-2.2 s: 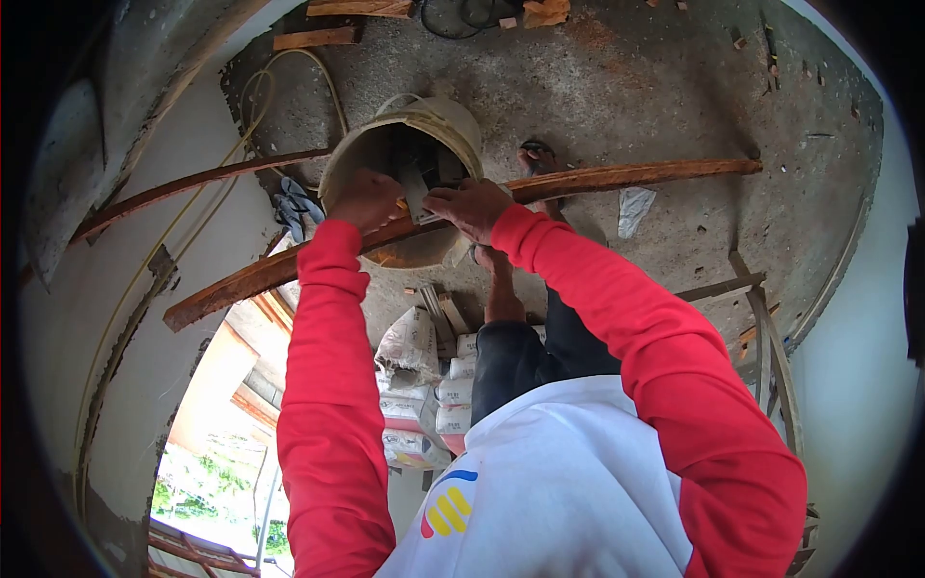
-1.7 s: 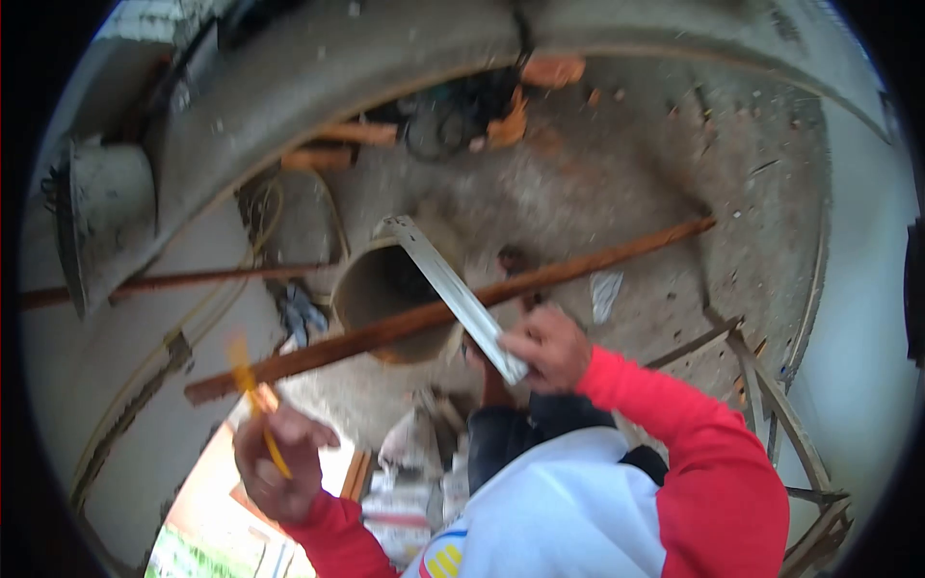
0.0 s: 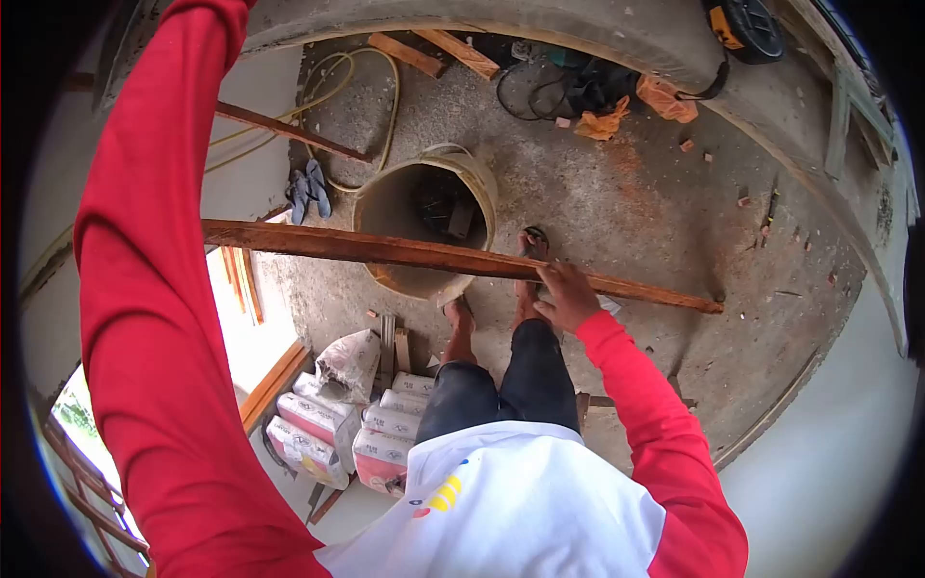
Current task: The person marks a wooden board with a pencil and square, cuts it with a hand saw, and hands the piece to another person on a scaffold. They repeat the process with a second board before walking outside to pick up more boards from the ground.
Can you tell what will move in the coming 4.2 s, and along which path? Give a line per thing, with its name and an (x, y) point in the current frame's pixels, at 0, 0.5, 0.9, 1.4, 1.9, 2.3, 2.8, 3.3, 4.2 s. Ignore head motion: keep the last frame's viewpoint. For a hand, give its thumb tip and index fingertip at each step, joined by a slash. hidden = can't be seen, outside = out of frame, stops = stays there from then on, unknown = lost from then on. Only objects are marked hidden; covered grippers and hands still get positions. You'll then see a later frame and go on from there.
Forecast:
hand saw with black handle: hidden hidden (330, 228) (269, 331) (315, 342) (329, 334) (333, 339) (341, 359) (349, 359)
long wooden board: hidden hidden (423, 257) (371, 278) (370, 256) (367, 255) (363, 264) (357, 261) (356, 261)

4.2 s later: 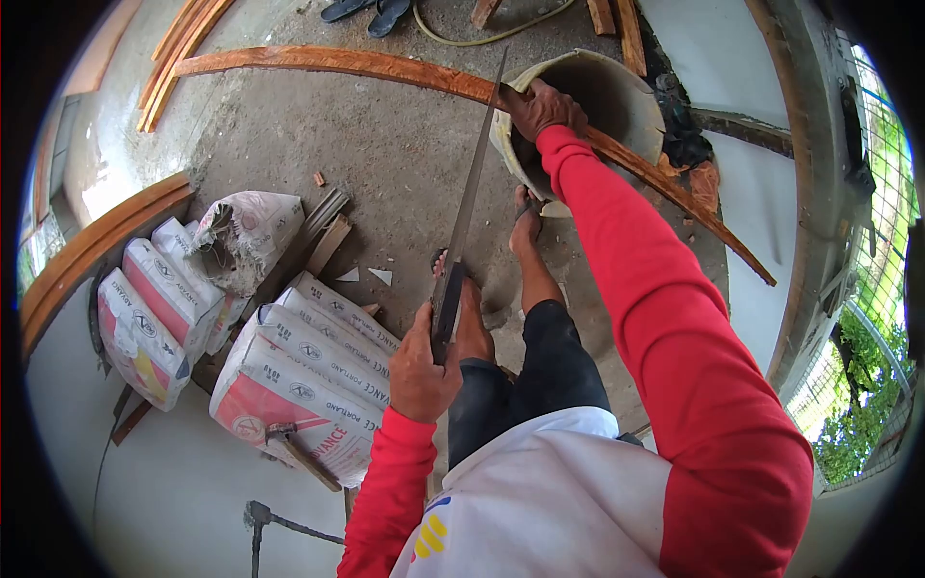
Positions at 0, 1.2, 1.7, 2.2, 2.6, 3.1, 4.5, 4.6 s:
hand saw with black handle: (467, 210) (497, 92) (496, 88) (496, 92) (482, 135) (483, 130) (458, 232) (494, 91)
left hand: (448, 336)/(428, 296) (471, 210)/(457, 179) (471, 195)/(457, 167) (472, 192)/(458, 160) (457, 248)/(445, 214) (461, 244)/(449, 211) (438, 360)/(430, 314) (474, 199)/(462, 170)

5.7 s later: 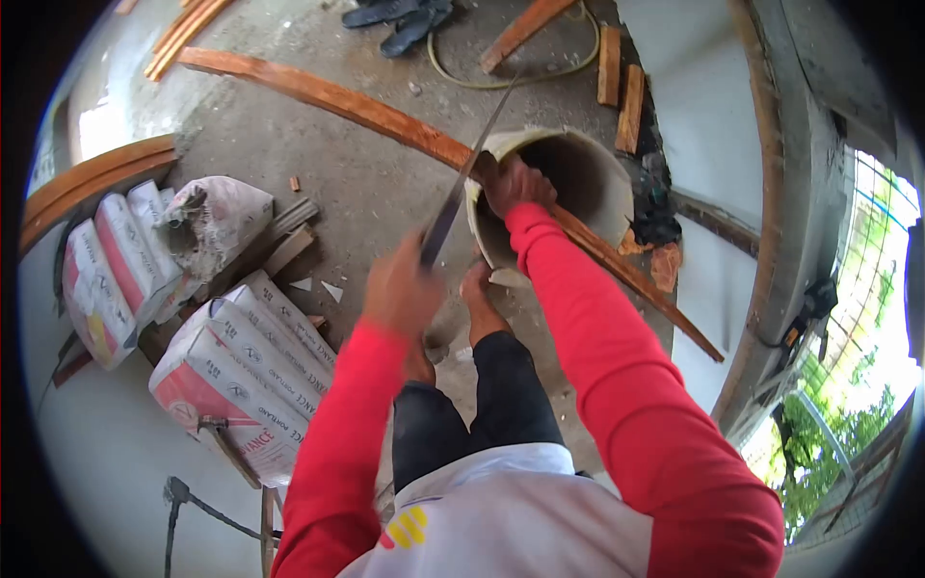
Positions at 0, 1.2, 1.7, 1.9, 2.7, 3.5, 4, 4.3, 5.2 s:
hand saw with black handle: (467, 173) (407, 293) (416, 278) (487, 128) (423, 254) (413, 280) (422, 260) (482, 136) (479, 140)
left hand: (425, 272)/(422, 240) (374, 395)/(369, 358) (384, 383)/(381, 346) (435, 246)/(433, 216) (382, 367)/(380, 330) (384, 373)/(376, 338) (388, 376)/(380, 338) (429, 260)/(425, 233) (427, 251)/(421, 226)

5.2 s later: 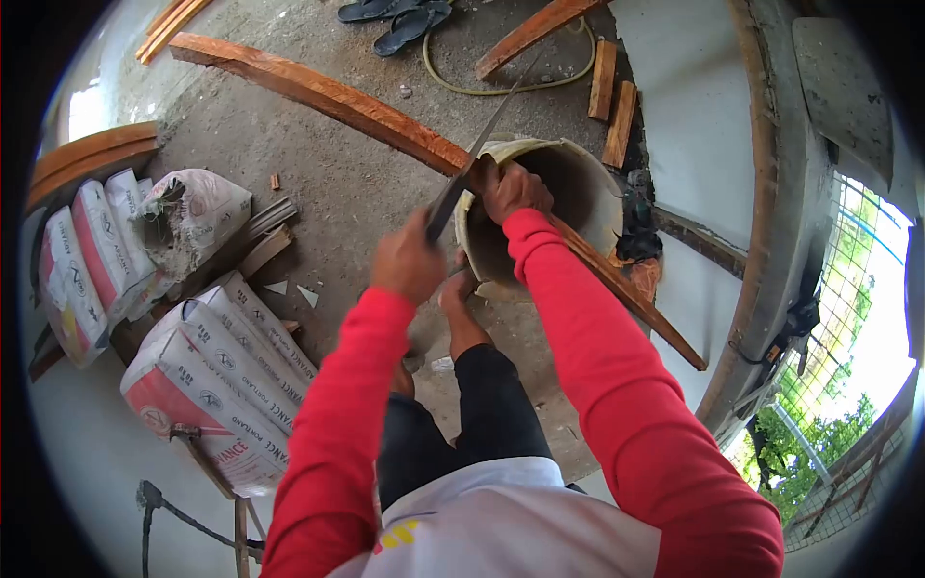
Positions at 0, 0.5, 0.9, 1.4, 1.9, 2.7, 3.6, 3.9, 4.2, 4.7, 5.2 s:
hand saw with black handle: (478, 149) (479, 145) (446, 196) (452, 179) (436, 205) (450, 240) (820, 242) (821, 196) (815, 187) (809, 174) (809, 174)
long wooden board: (470, 172) (471, 171) (474, 174) (598, 258) (598, 259) (591, 259) (614, 279) (603, 288) stops
left hand: (417, 263)/(412, 236) (418, 258)/(416, 231) (387, 310)/(387, 280) (400, 266)/(398, 242) (393, 289)/(390, 263) (386, 369)/(371, 326) (812, 271)/(836, 242) (819, 209)/(838, 198) (811, 205)/(830, 191) (321, 203)/(309, 187) (341, 94)/(347, 82)
right hand: (486, 159)/(502, 182) (485, 159)/(503, 181) (488, 153)/(505, 177) (486, 157)/(505, 177) (485, 157)/(504, 179) (561, 220)/(573, 216) (633, 297)/(647, 279) (603, 347)/(613, 339) (516, 347)/(524, 344) (465, 310)/(471, 309) (345, 211)/(351, 212)

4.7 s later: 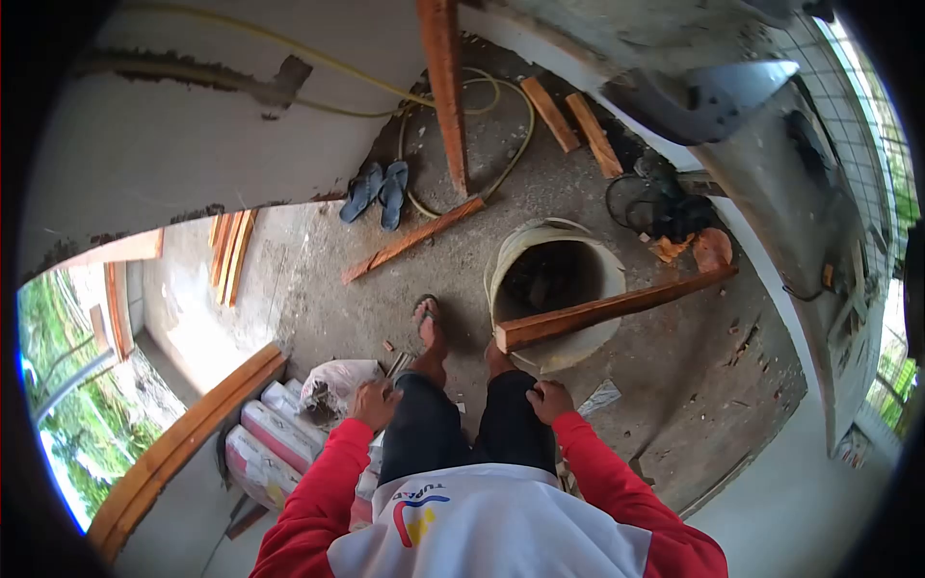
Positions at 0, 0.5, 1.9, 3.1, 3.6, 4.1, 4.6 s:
short wooden board piece: (413, 238) (413, 238) (374, 285) outside hidden outside hidden
left hand: (399, 390)/(390, 382) (385, 282)/(383, 272) (378, 297)/(376, 289) (307, 558)/(328, 567) outside (532, 544)/(550, 528) (391, 472)/(402, 447)
right hand: (527, 395)/(535, 389) (427, 369)/(433, 364) (424, 385)/(434, 374) (397, 564)/(414, 558) outside outside outside

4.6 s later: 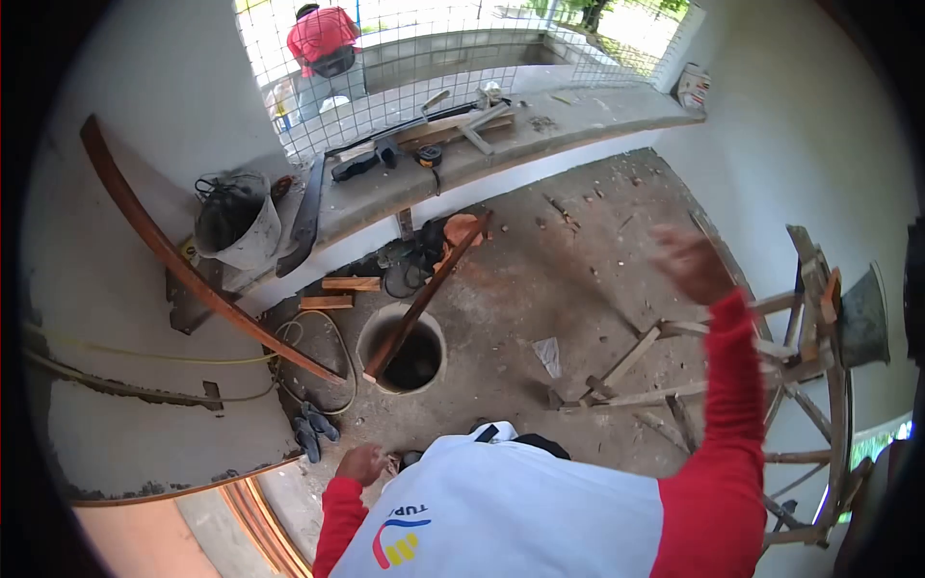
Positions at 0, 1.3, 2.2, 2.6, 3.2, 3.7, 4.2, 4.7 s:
left hand: (383, 466)/(376, 451) outside outside outside (191, 572)/(195, 573) (103, 478)/(105, 480) (89, 412)/(91, 414) (84, 347)/(86, 348)
right hand: (651, 256)/(654, 235) (337, 432)/(337, 426) (229, 566)/(229, 563) (202, 547)/(204, 544) (156, 487)/(159, 483) (149, 457)/(152, 460) (126, 392)/(128, 392) (100, 290)/(104, 291)

